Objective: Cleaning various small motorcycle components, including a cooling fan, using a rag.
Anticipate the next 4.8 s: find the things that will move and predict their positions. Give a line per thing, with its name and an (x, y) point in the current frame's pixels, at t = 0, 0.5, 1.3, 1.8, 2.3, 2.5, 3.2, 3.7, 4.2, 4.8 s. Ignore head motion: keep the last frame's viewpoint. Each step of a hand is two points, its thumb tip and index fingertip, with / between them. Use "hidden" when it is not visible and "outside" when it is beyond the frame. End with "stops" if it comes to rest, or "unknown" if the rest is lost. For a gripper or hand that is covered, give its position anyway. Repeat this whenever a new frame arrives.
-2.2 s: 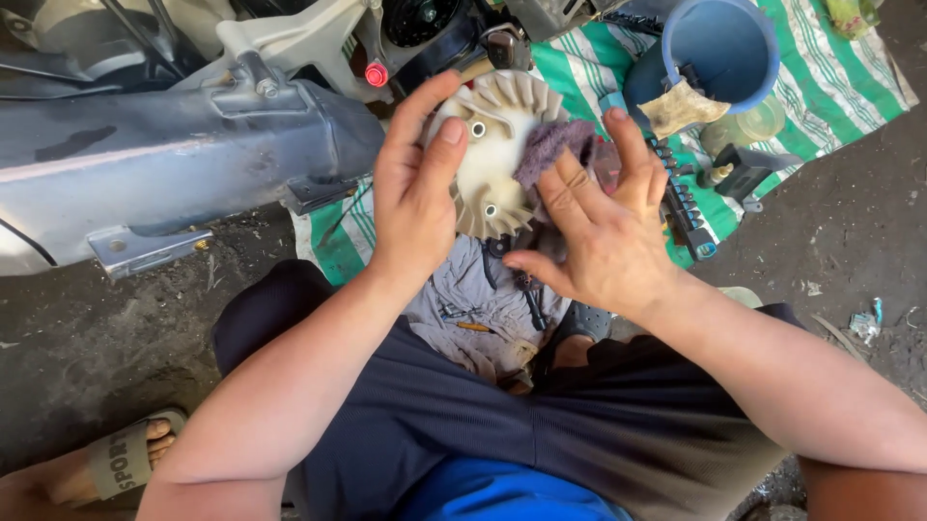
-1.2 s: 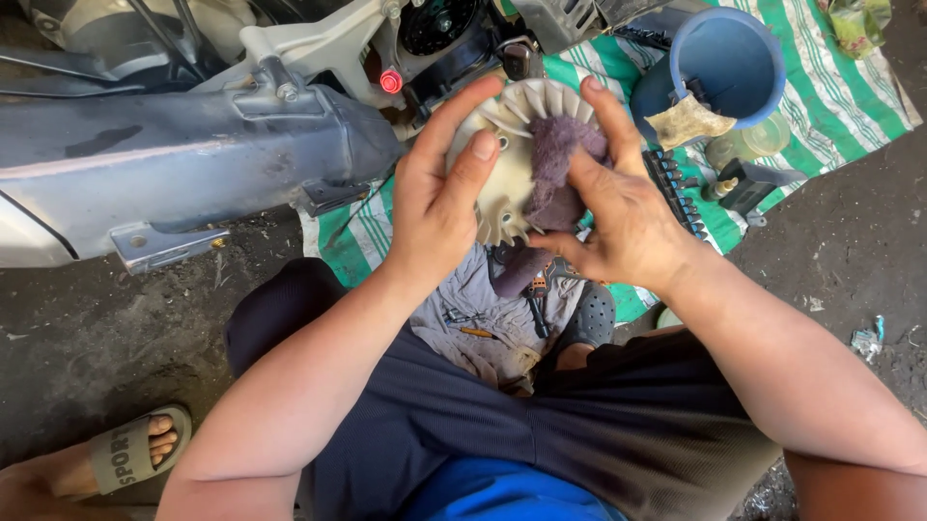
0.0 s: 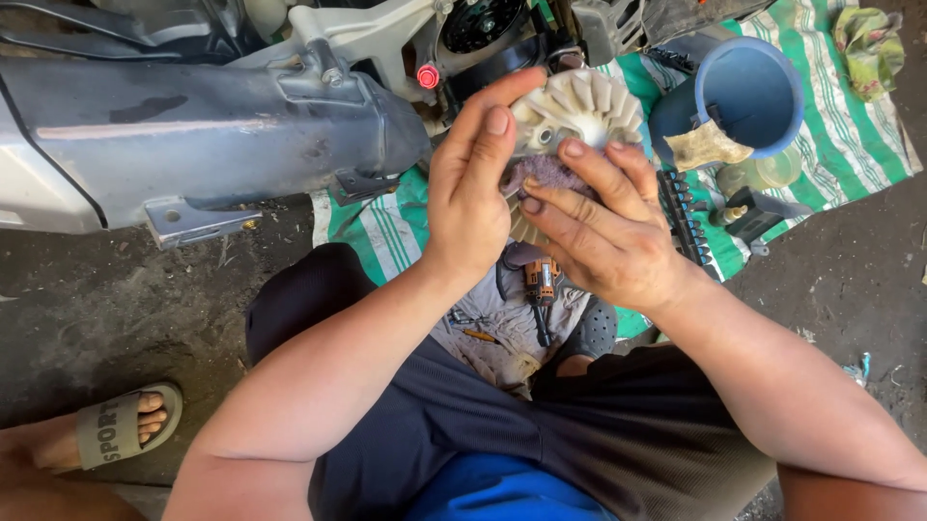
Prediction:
cream plastic cooling fan: (571, 152) (566, 160) (554, 195) (565, 198) (565, 209) (557, 189) (545, 152) (551, 146) (552, 132) (556, 134)
purple rag: (545, 181) (565, 150) (539, 283) (565, 281) (590, 248) (597, 242) (552, 181) (561, 213) (559, 188) (593, 220)
left hand: (503, 116)/(538, 79) (516, 118)/(545, 84) (571, 153)/(595, 137) (559, 148)/(584, 124) (528, 145)/(611, 154) (520, 121)/(596, 118) (489, 120)/(559, 74) (493, 112)/(572, 56) (494, 133)/(556, 50) (522, 183)/(559, 41)
right hand: (536, 231)/(531, 206) (507, 241)/(549, 157) (515, 269)/(530, 230) (549, 230)/(545, 219) (591, 196)/(593, 182) (601, 188)/(608, 159) (539, 242)/(533, 204) (573, 233)/(565, 214) (591, 218)/(561, 206) (631, 179)/(634, 172)

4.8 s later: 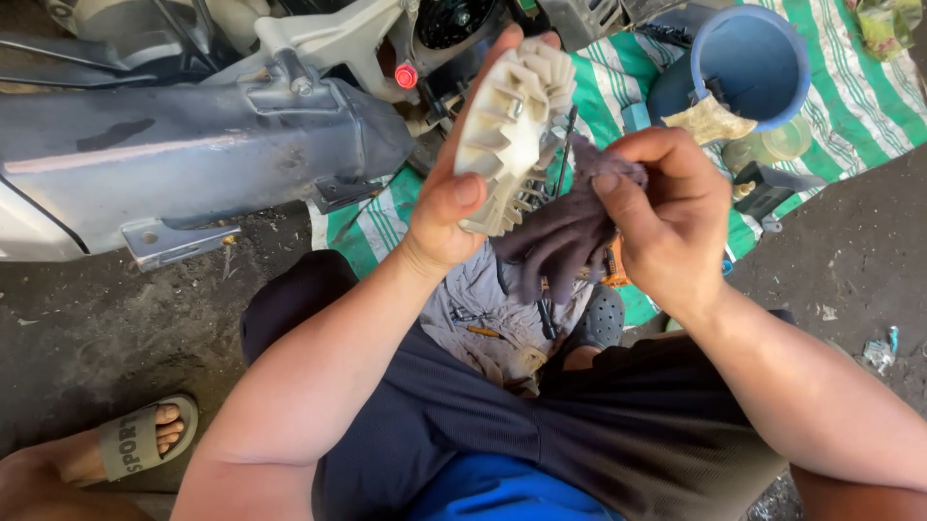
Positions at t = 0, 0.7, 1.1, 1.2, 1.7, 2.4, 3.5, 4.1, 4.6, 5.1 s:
cream plastic cooling fan: (514, 137) (507, 148) (518, 168) (516, 168) (524, 165) (517, 164) (511, 166) (515, 182) (513, 182) (491, 145)
purple rag: (568, 220) (532, 205) (551, 192) (546, 183) (590, 194) (620, 199) (575, 187) (607, 244) (567, 210) (575, 225)
left hand: (480, 191)/(513, 43) (480, 209)/(512, 55) (476, 215)/(529, 74) (475, 215)/(527, 74) (476, 242)/(527, 76) (449, 220)/(531, 77) (463, 196)/(513, 72) (419, 169)/(533, 95) (445, 226)/(535, 96) (397, 107)/(491, 63)
right hand: (602, 176)/(604, 169) (564, 193)/(558, 176) (563, 195)/(548, 184) (566, 191)/(549, 179) (632, 166)/(626, 161) (662, 165)/(643, 165) (574, 182)/(576, 158) (631, 220)/(611, 205) (583, 225)/(578, 201) (600, 204)/(604, 148)

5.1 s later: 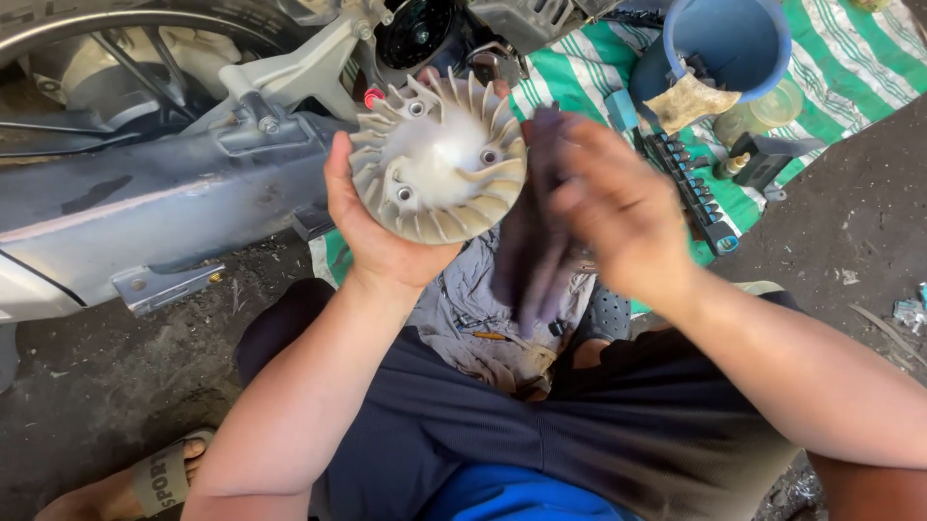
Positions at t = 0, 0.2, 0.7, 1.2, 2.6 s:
cream plastic cooling fan: (439, 158) (439, 161) (443, 159) (505, 155) (591, 158)
purple rag: (536, 224) (514, 205) (606, 177) (514, 229) (644, 229)
left hand: (339, 135)/(427, 79) (353, 145)/(416, 106) (362, 135)/(454, 142) (395, 139)/(471, 129) (527, 190)/(482, 111)
right hand: (557, 200)/(553, 144) (493, 233)/(529, 147) (645, 100)/(667, 86) (534, 195)/(520, 101) (711, 80)/(597, 64)

